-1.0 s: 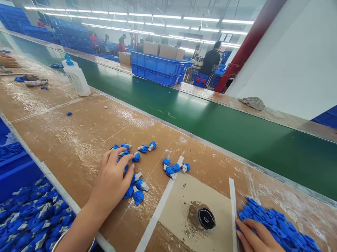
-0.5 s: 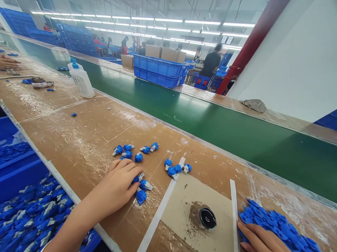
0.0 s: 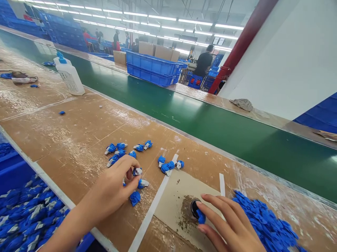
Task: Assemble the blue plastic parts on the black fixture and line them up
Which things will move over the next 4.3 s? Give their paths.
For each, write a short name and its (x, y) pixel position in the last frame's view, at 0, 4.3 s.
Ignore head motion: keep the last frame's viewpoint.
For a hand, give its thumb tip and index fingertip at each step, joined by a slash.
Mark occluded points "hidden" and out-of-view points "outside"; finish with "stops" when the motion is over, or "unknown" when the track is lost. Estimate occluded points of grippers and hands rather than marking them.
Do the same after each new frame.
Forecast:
small flat blue plastic piece: (201, 216) (212, 227)
left hand: (137, 175)/(140, 171) (157, 186)/(155, 183)
right hand: (205, 225)/(200, 207) (208, 231)/(209, 212)

